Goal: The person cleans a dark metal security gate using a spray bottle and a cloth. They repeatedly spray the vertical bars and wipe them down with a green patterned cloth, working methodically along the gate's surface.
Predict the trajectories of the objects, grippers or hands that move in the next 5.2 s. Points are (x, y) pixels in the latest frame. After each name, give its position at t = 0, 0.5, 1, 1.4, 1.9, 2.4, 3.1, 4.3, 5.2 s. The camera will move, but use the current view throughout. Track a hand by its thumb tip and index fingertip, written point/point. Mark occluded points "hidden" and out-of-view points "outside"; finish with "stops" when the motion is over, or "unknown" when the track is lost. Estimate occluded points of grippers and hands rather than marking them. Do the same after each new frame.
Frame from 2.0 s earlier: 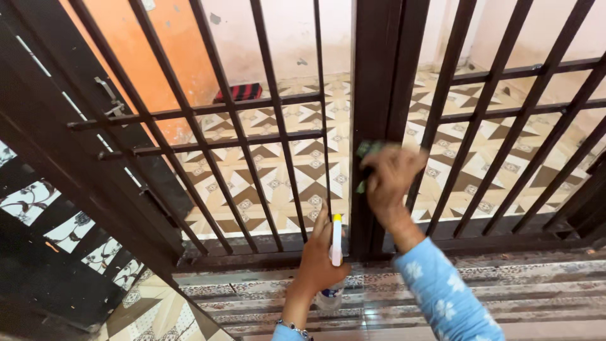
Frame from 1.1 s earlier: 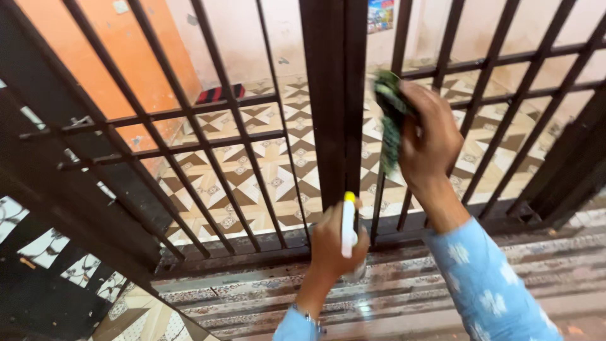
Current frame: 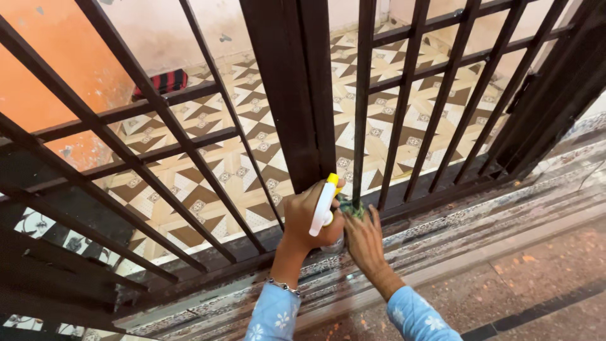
clear spray bottle with white and yellow trigger: (324, 220) (331, 220) (333, 222) (333, 225) (328, 229) (326, 230) (329, 232) (332, 235) (339, 236)
green patterned cloth: (351, 207) (345, 212) (340, 212) (341, 215) (374, 221) (369, 161) (355, 197) (366, 134) (390, 216)
right hand: (347, 226)/(341, 211) (349, 245)/(337, 212) (349, 248)/(337, 218) (354, 252)/(340, 218) (383, 240)/(376, 213) (356, 180)/(371, 151) (354, 214)/(355, 200) (361, 153)/(359, 140) (391, 225)/(397, 207)

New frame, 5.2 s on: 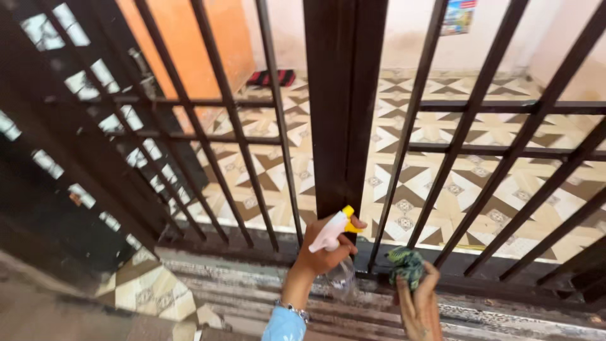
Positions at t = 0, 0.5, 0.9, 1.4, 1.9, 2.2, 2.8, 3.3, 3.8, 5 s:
clear spray bottle with white and yellow trigger: (336, 259) (364, 264) (360, 262) (354, 261) (355, 256) (350, 258) (353, 259) (354, 260) (356, 265) (377, 230)
green patterned cloth: (405, 266) (400, 260) (393, 256) (391, 253) (389, 246) (385, 252) (471, 245) (405, 223) (436, 162) (412, 210)
left hand: (347, 244)/(358, 221) (383, 250)/(392, 235) (378, 248)/(388, 236) (374, 249)/(384, 237) (377, 250)/(381, 238) (375, 249)/(381, 235) (373, 250)/(382, 237) (372, 248)/(382, 236) (374, 250)/(384, 237) (397, 228)/(407, 205)
right hand: (401, 275)/(416, 261) (396, 282)/(380, 249) (393, 293)/(383, 251) (390, 282)/(385, 247) (384, 262)/(376, 236) (387, 285)/(381, 249) (465, 259)/(481, 239) (408, 229)/(408, 222) (444, 167)/(443, 164) (420, 212)/(414, 204)

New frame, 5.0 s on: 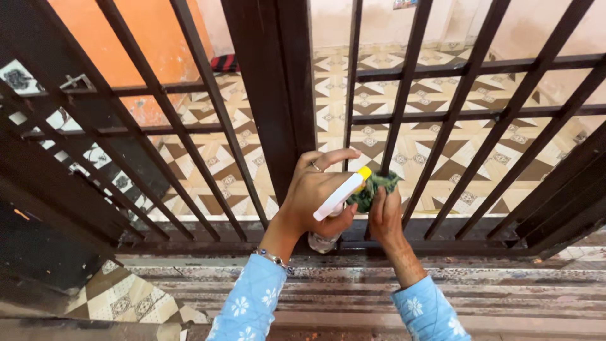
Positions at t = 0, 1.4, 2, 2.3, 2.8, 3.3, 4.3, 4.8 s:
clear spray bottle with white and yellow trigger: (331, 212) (335, 212) (331, 214) (334, 212) (333, 217) (336, 216) (339, 216) (343, 219)
green patterned cloth: (373, 189) (386, 148) (368, 225) (382, 148) (364, 225) (516, 213) (434, 145) (392, 230)
right hand: (381, 190)/(375, 183) (403, 151)/(387, 152) (363, 226)/(364, 217) (394, 143)/(388, 150) (368, 223)/(369, 213) (527, 222)/(517, 216) (439, 145)/(439, 142) (397, 232)/(392, 220)

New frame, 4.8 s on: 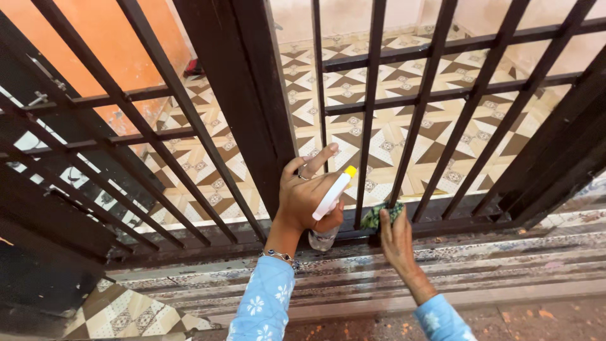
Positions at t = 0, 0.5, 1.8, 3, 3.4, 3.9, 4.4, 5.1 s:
clear spray bottle with white and yellow trigger: (328, 211) (340, 212) (362, 236) (370, 241) (370, 243) (400, 265) (404, 236) (405, 241)
green patterned cloth: (381, 216) (395, 168) (385, 214) (403, 151) (385, 214) (519, 175) (426, 183) (449, 138)
left hand: (339, 199)/(345, 182) (348, 196)/(350, 172) (376, 232)/(371, 207) (377, 234)/(375, 212) (378, 236)/(372, 211) (404, 245)/(395, 225) (413, 220)/(415, 203) (408, 234)/(414, 217)
right hand: (386, 217)/(380, 206) (393, 162)/(395, 155) (383, 215)/(392, 197) (405, 142)/(398, 146) (384, 210)/(382, 202) (542, 194)/(526, 180) (426, 183)/(422, 182) (462, 122)/(441, 136)

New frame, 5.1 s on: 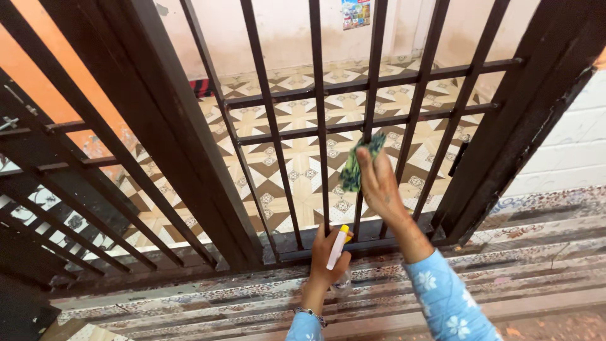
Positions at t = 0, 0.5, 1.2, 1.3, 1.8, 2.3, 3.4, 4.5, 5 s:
clear spray bottle with white and yellow trigger: (339, 260) (331, 272) (331, 278) (330, 276) (334, 273) stops
green patterned cloth: (360, 163) (355, 228) (353, 226) (353, 227) (356, 191) (353, 208) (359, 159) (388, 247) (407, 252)
left hand: (342, 252)/(348, 236) (340, 252)/(337, 242) (336, 256)/(339, 241) (337, 255)/(340, 239) (338, 253)/(345, 242) stops
right hand: (365, 149)/(357, 161) (359, 226)/(358, 226) (352, 225)/(352, 223) (355, 233)/(353, 221) (359, 182)/(355, 188) (359, 198)/(356, 196) (365, 145)/(352, 163) (396, 239)/(391, 235) (415, 247)/(408, 239)

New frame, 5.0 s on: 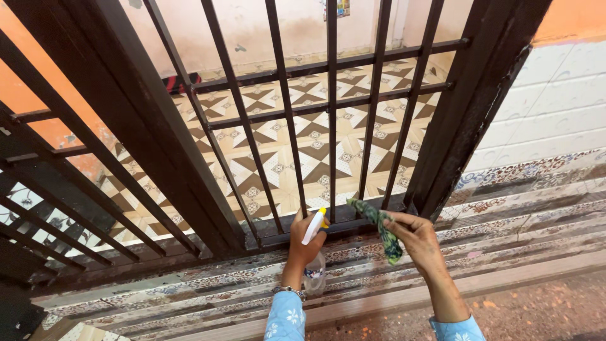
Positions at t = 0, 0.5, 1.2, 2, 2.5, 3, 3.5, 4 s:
clear spray bottle with white and yellow trigger: (313, 251) (311, 254) (328, 234) (331, 243) stops
green patterned cloth: (381, 227) (371, 225) (376, 131) (353, 197) (387, 134) (374, 170) (372, 179) (353, 166)
left hand: (321, 232)/(325, 223) (323, 236)/(327, 228) (340, 219)/(342, 210) (341, 235)/(344, 224) stops
right hand: (388, 221)/(382, 215) (398, 217)/(391, 210) (377, 127)/(382, 123) (362, 190)/(358, 180) (403, 135)/(396, 111) (374, 177)/(369, 164) (379, 191)/(378, 163) (362, 170)/(369, 157)

